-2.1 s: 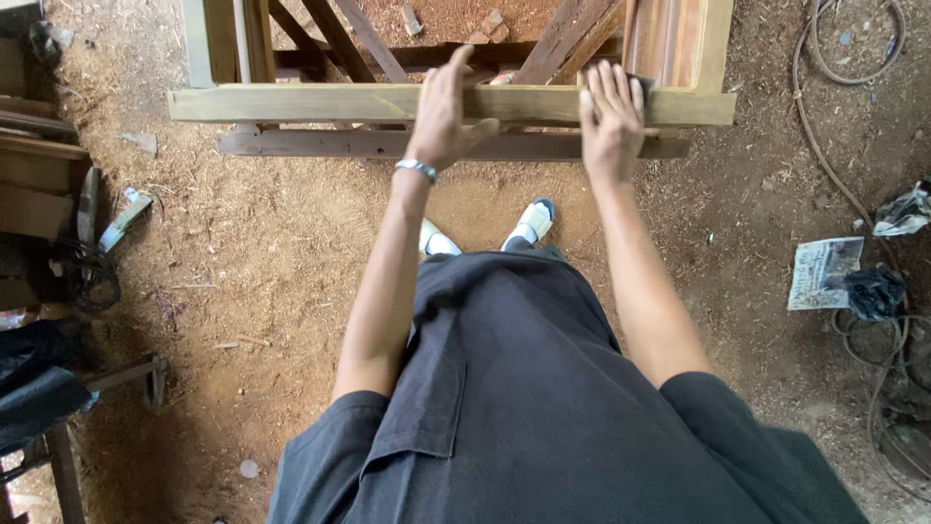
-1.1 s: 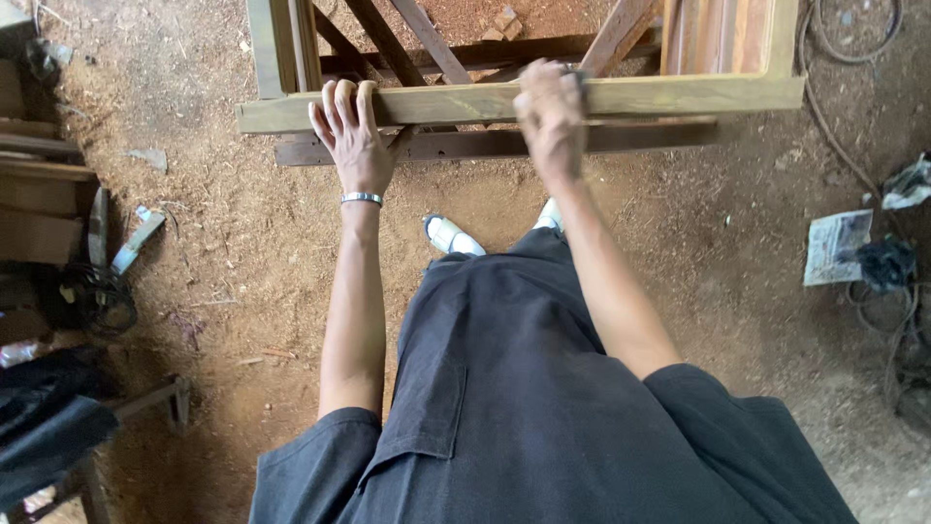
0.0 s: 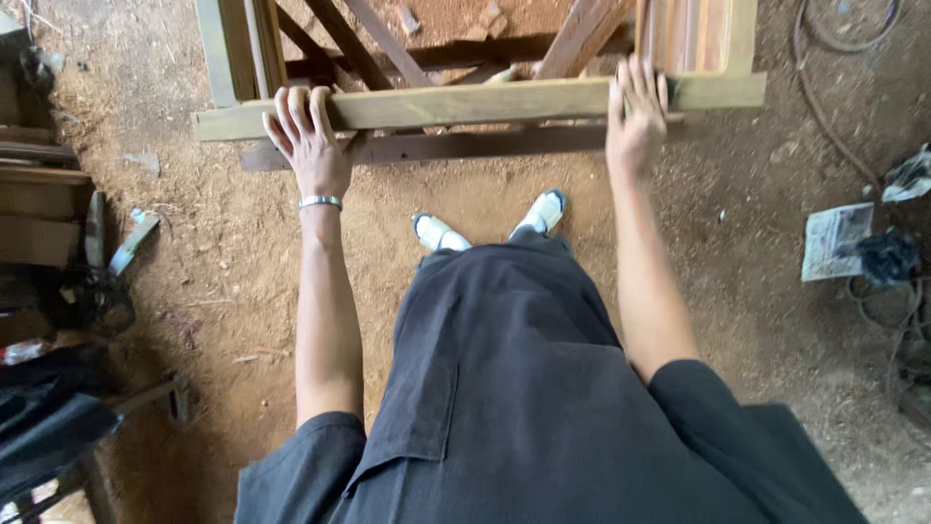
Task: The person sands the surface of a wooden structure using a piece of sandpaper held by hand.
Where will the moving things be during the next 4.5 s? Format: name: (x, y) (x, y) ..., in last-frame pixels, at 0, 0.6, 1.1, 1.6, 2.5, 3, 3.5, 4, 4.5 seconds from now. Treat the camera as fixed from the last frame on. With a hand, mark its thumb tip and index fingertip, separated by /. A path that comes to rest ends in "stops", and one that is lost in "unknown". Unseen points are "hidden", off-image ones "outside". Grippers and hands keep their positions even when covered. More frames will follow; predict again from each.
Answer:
dark piece of sandpaper: (643, 87) (594, 84) (599, 102) (603, 121) (748, 98) (680, 96) (664, 100) (708, 103) (700, 104)
right hand: (604, 94)/(597, 96) (575, 84)/(579, 77) (571, 116)/(566, 105) (564, 138)/(563, 118) (716, 67)/(712, 71) (665, 85)/(666, 99) (624, 113)/(625, 97) (667, 113)/(671, 93) (663, 113)/(662, 110)

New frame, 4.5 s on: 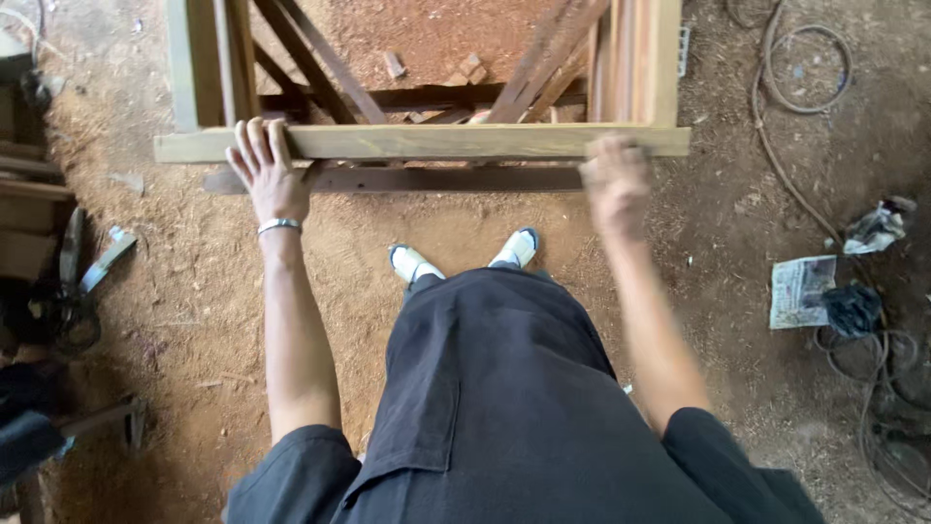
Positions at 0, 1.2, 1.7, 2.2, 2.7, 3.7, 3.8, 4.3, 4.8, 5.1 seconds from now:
dark piece of sandpaper: (623, 148) (510, 129) (505, 138) (473, 143) (450, 148) (424, 125) (376, 120) (374, 138) (422, 150) (434, 121)
left hand: (329, 161)/(271, 111) (330, 163)/(271, 114) (327, 162)/(265, 114) (326, 157)/(266, 111) (328, 162)/(268, 117) (316, 162)/(270, 118) (315, 160)/(266, 115) (312, 162)/(265, 117) (309, 160)/(265, 114) (337, 161)/(284, 110)
right hand: (588, 154)/(591, 152) (482, 133)/(485, 127) (466, 140)/(475, 116) (436, 149)/(440, 132) (418, 158)/(419, 130) (377, 114)/(383, 96) (335, 131)/(346, 117) (351, 142)/(355, 132) (392, 173)/(387, 141) (407, 128)/(409, 97)

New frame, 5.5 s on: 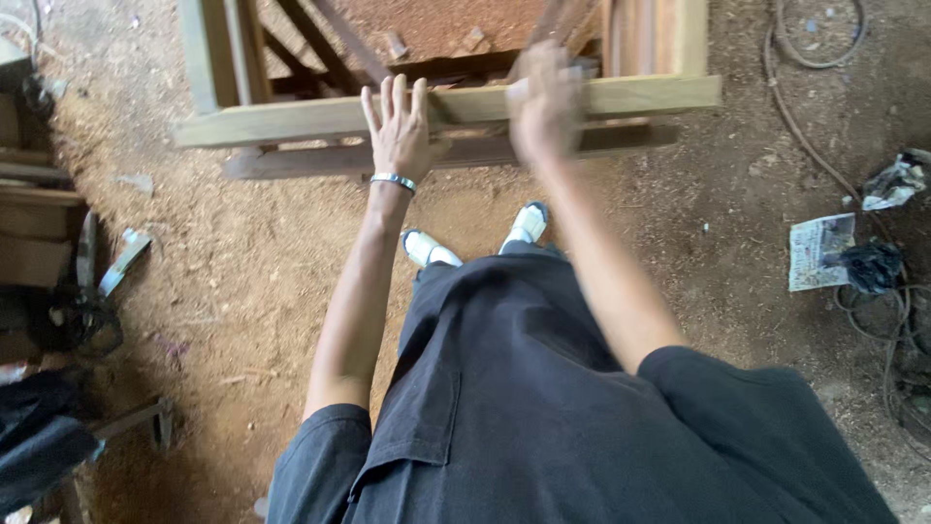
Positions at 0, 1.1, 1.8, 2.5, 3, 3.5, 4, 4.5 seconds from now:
dark piece of sandpaper: (563, 71) (692, 96) (679, 69) (606, 99) (549, 112) (507, 103) (503, 94) (450, 86)
left hand: (448, 147)/(417, 79) (461, 130)/(431, 83) (459, 125)/(446, 83) (428, 125)/(439, 91) (458, 133)/(437, 90) (385, 161)/(343, 88) (232, 105)/(184, 81) (226, 107)/(184, 80)
right hand: (530, 76)/(531, 57) (677, 107)/(656, 135) (629, 85)/(622, 69) (571, 124)/(564, 92) (512, 133)/(509, 101) (463, 113)/(466, 76) (460, 78)/(457, 67) (413, 71)/(413, 63)

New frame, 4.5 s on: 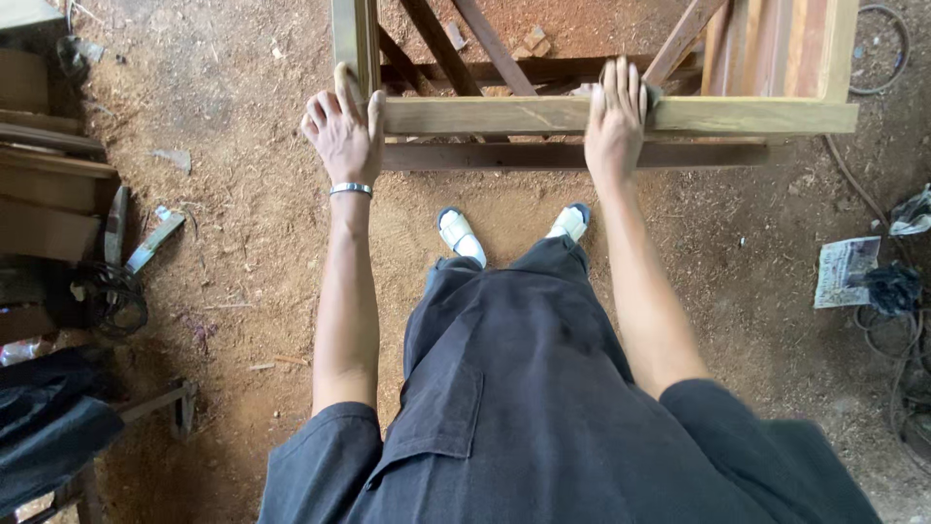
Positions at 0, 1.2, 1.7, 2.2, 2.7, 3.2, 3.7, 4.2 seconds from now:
dark piece of sandpaper: (631, 96) (532, 121) (547, 109) (553, 111) (535, 86) (506, 99) (453, 88) (403, 99)
left hand: (375, 97)/(335, 66) (368, 96)/(342, 63) (364, 95)/(340, 62) (366, 99)/(341, 70) (361, 87)/(338, 57) (371, 135)/(308, 81) (351, 144)/(328, 104) (342, 142)/(328, 102)
right hand: (594, 77)/(593, 69) (492, 139)/(495, 111) (512, 137)/(510, 105) (516, 136)/(512, 102) (490, 112)/(487, 77) (467, 122)/(469, 86) (409, 95)/(416, 60) (376, 99)/(382, 71)

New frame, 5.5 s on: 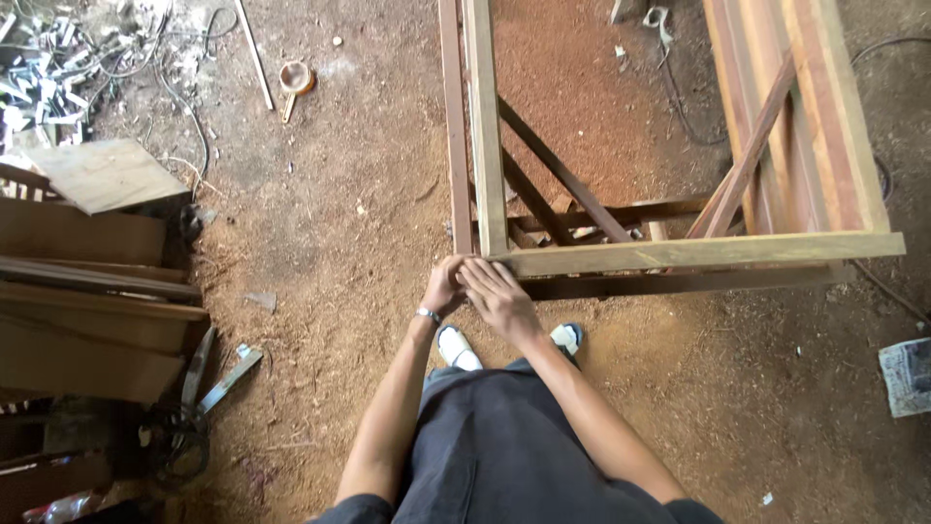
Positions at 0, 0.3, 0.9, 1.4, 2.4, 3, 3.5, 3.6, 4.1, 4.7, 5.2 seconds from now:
dark piece of sandpaper: (492, 271) (495, 263) (531, 260) (514, 257) (530, 262) (487, 276) (535, 261) (524, 251) (505, 274) (511, 261) (487, 261)
right hand: (472, 286)/(467, 265) (473, 274)/(472, 254) (498, 269)/(496, 247) (482, 264)/(484, 241) (497, 268)/(495, 245) (472, 279)/(467, 263) (504, 267)/(502, 246) (492, 263)/(491, 242) (481, 285)/(481, 262) (477, 275)/(481, 248) (469, 278)/(466, 258)

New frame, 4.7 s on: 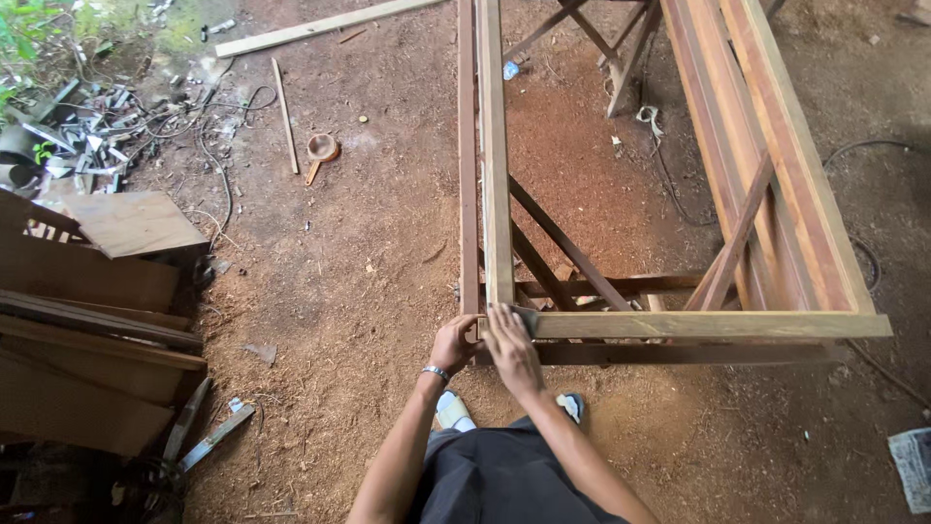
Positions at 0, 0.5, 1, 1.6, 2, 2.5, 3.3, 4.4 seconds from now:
dark piece of sandpaper: (516, 323) (494, 322) (504, 331) (527, 326) (535, 325) (509, 330) (504, 328) (512, 323)

